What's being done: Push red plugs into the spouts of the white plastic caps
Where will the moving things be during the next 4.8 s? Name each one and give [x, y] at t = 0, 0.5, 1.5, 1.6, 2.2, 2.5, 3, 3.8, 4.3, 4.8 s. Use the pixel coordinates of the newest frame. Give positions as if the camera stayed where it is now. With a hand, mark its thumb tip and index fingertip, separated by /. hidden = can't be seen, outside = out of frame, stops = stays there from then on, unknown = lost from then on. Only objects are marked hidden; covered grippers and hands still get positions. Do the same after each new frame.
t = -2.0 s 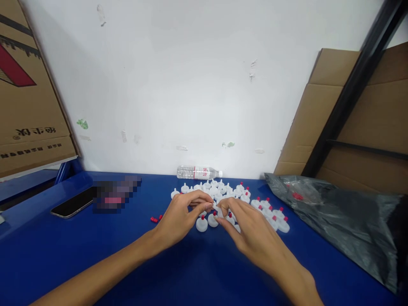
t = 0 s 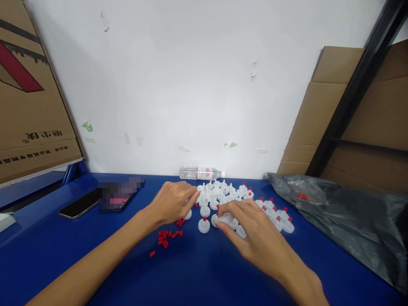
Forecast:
white plastic spout cap: [226, 218] [226, 232] [223, 238] stops
small red plug: [218, 207] [224, 224] [225, 230] stops
white plastic spout cap: hidden hidden hidden hidden hidden hidden hidden [227, 220] [225, 221] [249, 198]
small red plug: hidden hidden hidden hidden hidden hidden hidden [218, 209] [217, 212] [241, 197]
left hand: [198, 194]/[190, 204] [187, 199]/[180, 206] [198, 196]/[201, 196] [202, 198]/[207, 198] [207, 205]/[211, 207] [207, 204]/[212, 206] [206, 206]/[211, 205] [221, 211]/[219, 212] [221, 213]/[215, 219] [203, 207]/[212, 206]
right hand: [220, 222]/[219, 220] [220, 221]/[228, 239] [225, 215]/[232, 231] [225, 215]/[233, 232] [224, 215]/[233, 233] [225, 216]/[233, 234] [226, 214]/[233, 232] [221, 223]/[220, 213] [223, 223]/[220, 224] [244, 198]/[240, 192]

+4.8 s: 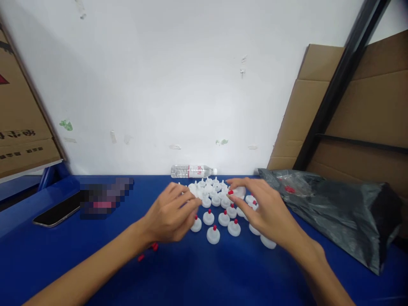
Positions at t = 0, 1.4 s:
white plastic spout cap: [238, 194] [218, 192]
left hand: [191, 206]/[201, 204] [164, 180]/[167, 183]
right hand: [233, 194]/[229, 188] [223, 197]/[216, 192]

